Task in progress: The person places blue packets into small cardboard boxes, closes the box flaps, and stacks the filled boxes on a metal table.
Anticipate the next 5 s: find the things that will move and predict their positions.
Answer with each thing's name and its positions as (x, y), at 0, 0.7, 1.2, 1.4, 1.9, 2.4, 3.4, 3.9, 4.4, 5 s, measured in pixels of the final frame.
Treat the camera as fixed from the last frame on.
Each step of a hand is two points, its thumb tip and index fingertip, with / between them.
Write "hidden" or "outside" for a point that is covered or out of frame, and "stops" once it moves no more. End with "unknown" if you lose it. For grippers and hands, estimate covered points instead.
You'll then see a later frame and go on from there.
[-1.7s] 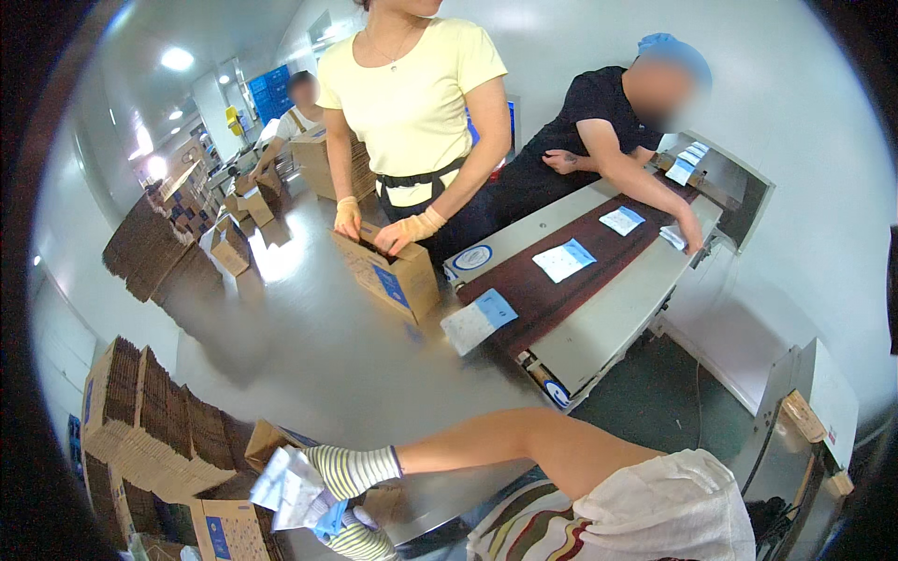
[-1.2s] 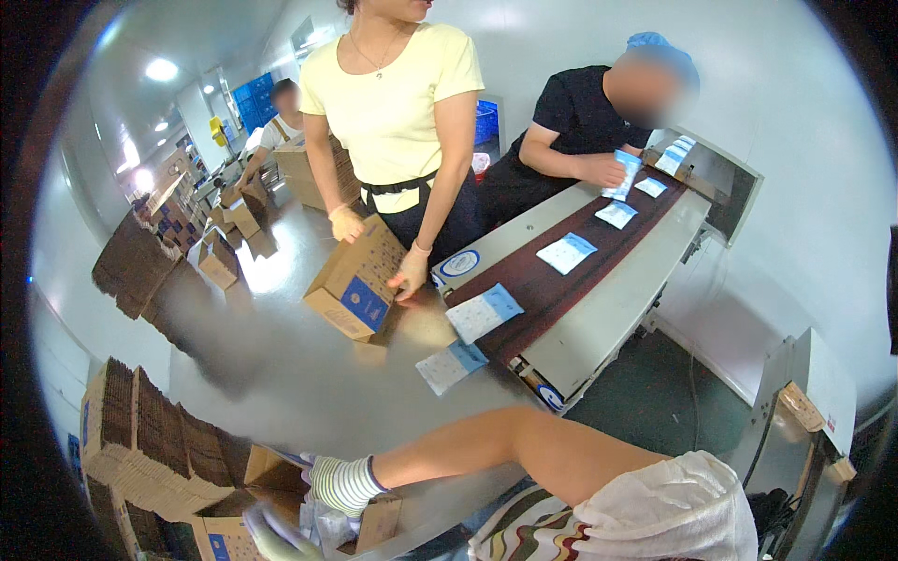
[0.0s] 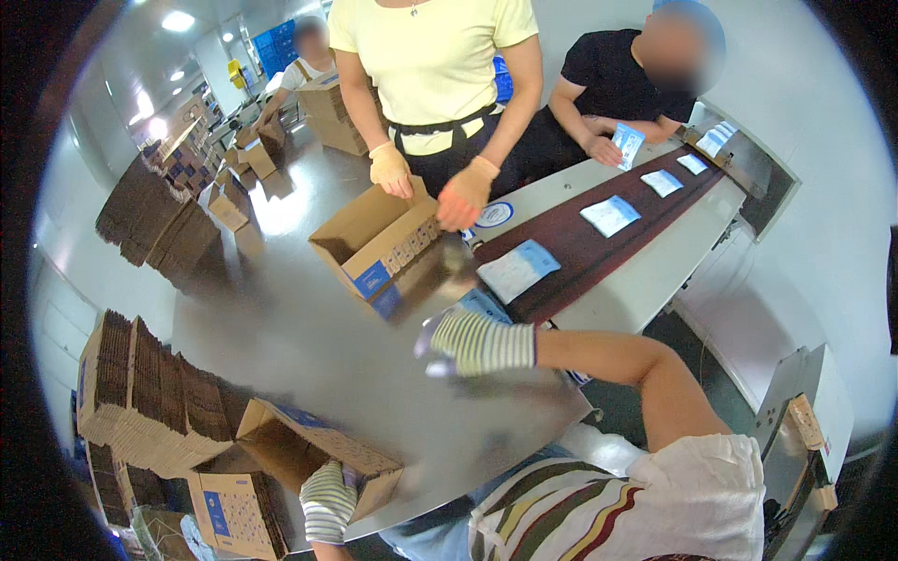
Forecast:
bunch of blue and white packets: (484, 309) (455, 322) (477, 413) (389, 433) (282, 467) (295, 477) hidden hidden hidden hidden
bunch of blue and white packets: hidden hidden hidden hidden (467, 323) (467, 323) (467, 323) (469, 318) (456, 395) (268, 444)
left hand: (347, 471)/(338, 474) (347, 476)/(337, 484) (348, 471)/(338, 474) (347, 472)/(338, 476) (376, 470)/(365, 471) (280, 427)/(276, 425) (352, 465)/(334, 450) (353, 468)/(333, 453) (354, 459)/(333, 445) (365, 453)/(343, 444)
right hand: (435, 369)/(425, 351) (456, 304)/(443, 292) (476, 429)/(446, 418) (408, 436)/(373, 407) (301, 450)/(295, 432) (347, 458)/(303, 422) (491, 275)/(481, 263) (485, 300)/(464, 286) (473, 397)/(451, 369) (295, 448)/(266, 410)

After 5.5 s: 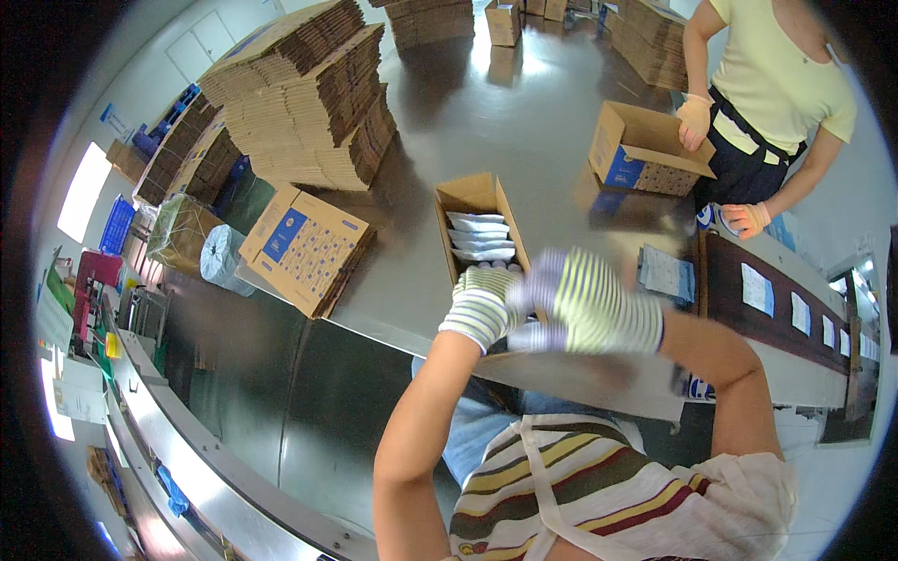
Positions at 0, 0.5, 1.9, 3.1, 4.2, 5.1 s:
small cardboard box with blue label: (481, 252) (523, 118) (505, 0) stops
small cardboard box with blue label: (305, 248) (305, 248) (434, 303) (456, 274) (463, 258) (489, 216)
bunch of blue and white packets: (480, 237) (525, 97) hidden hidden hidden hidden
left hand: (519, 295)/(508, 277) (467, 249)/(475, 218) (313, 353)/(312, 333) (401, 278)/(386, 275) (497, 312)/(479, 265) (480, 283)/(452, 259)
right hand: (521, 341)/(520, 301) (501, 135)/(500, 101) (552, 202)/(529, 185) (534, 294)/(539, 280) (515, 261)/(516, 244) (552, 256)/(555, 224)

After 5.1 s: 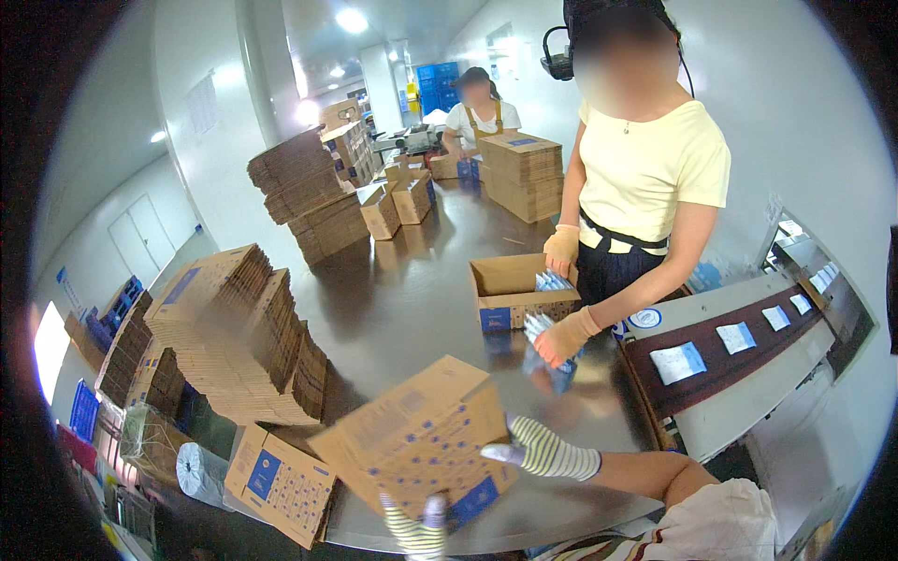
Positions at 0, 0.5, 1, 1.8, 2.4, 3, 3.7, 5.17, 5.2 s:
small cardboard box with blue label: (421, 446) (437, 488) (444, 492) (432, 471) (434, 467) (414, 481) (413, 479) (431, 484) (430, 484)
left hand: (434, 495)/(408, 480) (477, 519)/(463, 510) outside/(342, 529) (482, 535)/(474, 531) (497, 529)/(477, 534) (480, 539)/(456, 544) (483, 540)/(460, 546) (469, 528)/(450, 538) (470, 528)/(450, 538)
right hand: (483, 456)/(480, 423) (424, 516)/(406, 491) (441, 533)/(426, 519) (450, 478)/(448, 437) (453, 474)/(444, 437) (433, 486)/(423, 452) (432, 489)/(425, 454) (721, 341)/(714, 326) (720, 346)/(713, 329)

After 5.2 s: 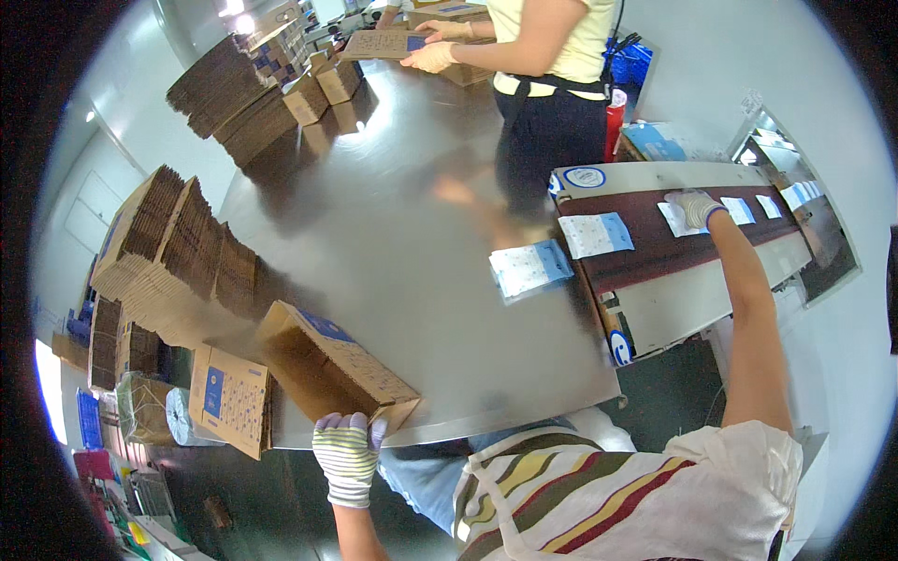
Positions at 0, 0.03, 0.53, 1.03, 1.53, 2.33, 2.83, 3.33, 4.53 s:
small cardboard box with blue label: (337, 372) (336, 372) (329, 371) (318, 373) (321, 363) (325, 388) (314, 370) (334, 379) (338, 372)
bunch of blue and white packets: (530, 269) (530, 269) (529, 267) (454, 345) (318, 368) (385, 412) (382, 414) (379, 417) (376, 405)
bunch of blue and white packets: hidden hidden hidden hidden (519, 273) (519, 273) (519, 273) (519, 273) (540, 261)
left hand: (382, 420)/(362, 433) (382, 420)/(363, 433) (385, 420)/(364, 433) (384, 420)/(363, 430) (398, 407)/(378, 414) (388, 381)/(389, 372) (374, 396)/(362, 389) (381, 371)/(376, 380) (364, 369)/(364, 365)
right hand: (679, 219)/(671, 201) (677, 224)/(670, 204) (539, 259)/(516, 234) (462, 351)/(450, 299) (336, 367)/(323, 350) (399, 428)/(396, 416) (404, 416)/(380, 415) (456, 426)/(433, 422) (561, 247)/(537, 237)

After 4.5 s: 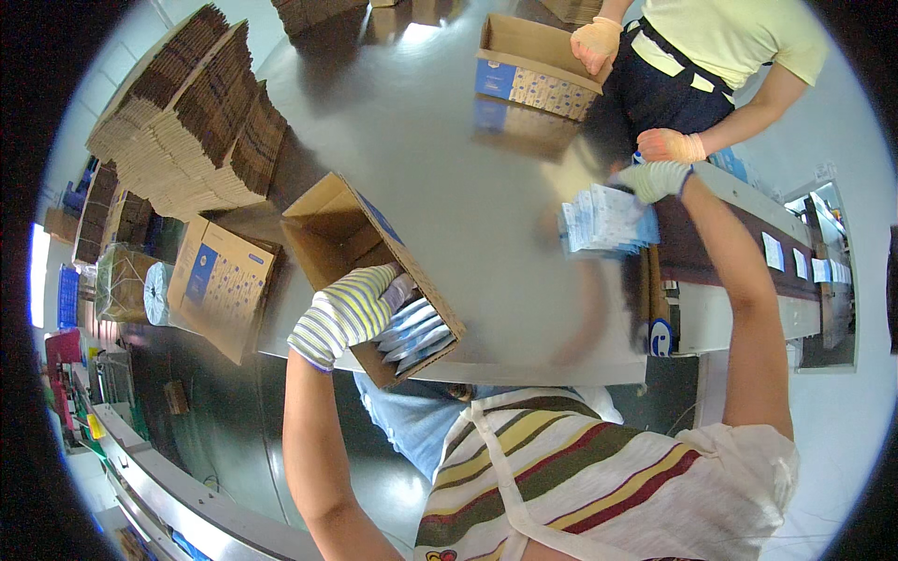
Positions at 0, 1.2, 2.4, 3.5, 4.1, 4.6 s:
small cardboard box with blue label: (372, 278) (372, 278) (372, 278) (372, 278) (374, 281) (370, 25)
bunch of blue and white packets: (608, 222) (360, 272) hidden hidden (394, 284) hidden
bunch of blue and white packets: hidden (622, 224) (622, 224) (330, 238) (342, 248) hidden
left hand: (408, 286)/(404, 280) (337, 206)/(334, 205) (416, 290)/(398, 265) (432, 280)/(409, 267) (300, 330)/(309, 319) (327, 345)/(317, 331)
right hand: (635, 217)/(613, 197) (393, 288)/(362, 219) (635, 195)/(624, 175) (364, 242)/(352, 193) (448, 372)/(440, 358) (394, 118)/(388, 62)

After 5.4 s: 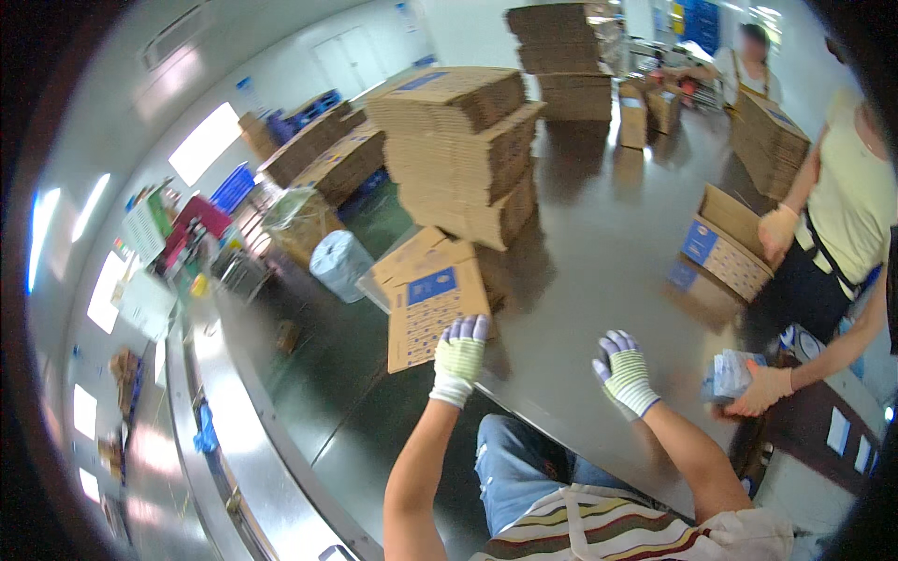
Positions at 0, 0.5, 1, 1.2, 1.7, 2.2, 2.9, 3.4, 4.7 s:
small cardboard box with blue label: (438, 309) (569, 373) (598, 366) (594, 384) (595, 367) (580, 367) (590, 384) (604, 373) (600, 357)
left hand: (477, 339)/(482, 318) (445, 369)/(427, 346) (530, 378)/(508, 331) (531, 362)/(513, 326) (608, 344)/(576, 361) (596, 392)/(586, 354) (573, 440)/(577, 431) (573, 449)/(562, 430) (570, 423)/(561, 428)
right hand: (598, 364)/(605, 343) (713, 333)/(703, 315) (669, 358)/(677, 312) (655, 389)/(656, 372) (648, 355)/(641, 347) (669, 350)/(668, 327) (586, 398)/(592, 365) (603, 388)/(616, 383) (599, 362)/(596, 368)

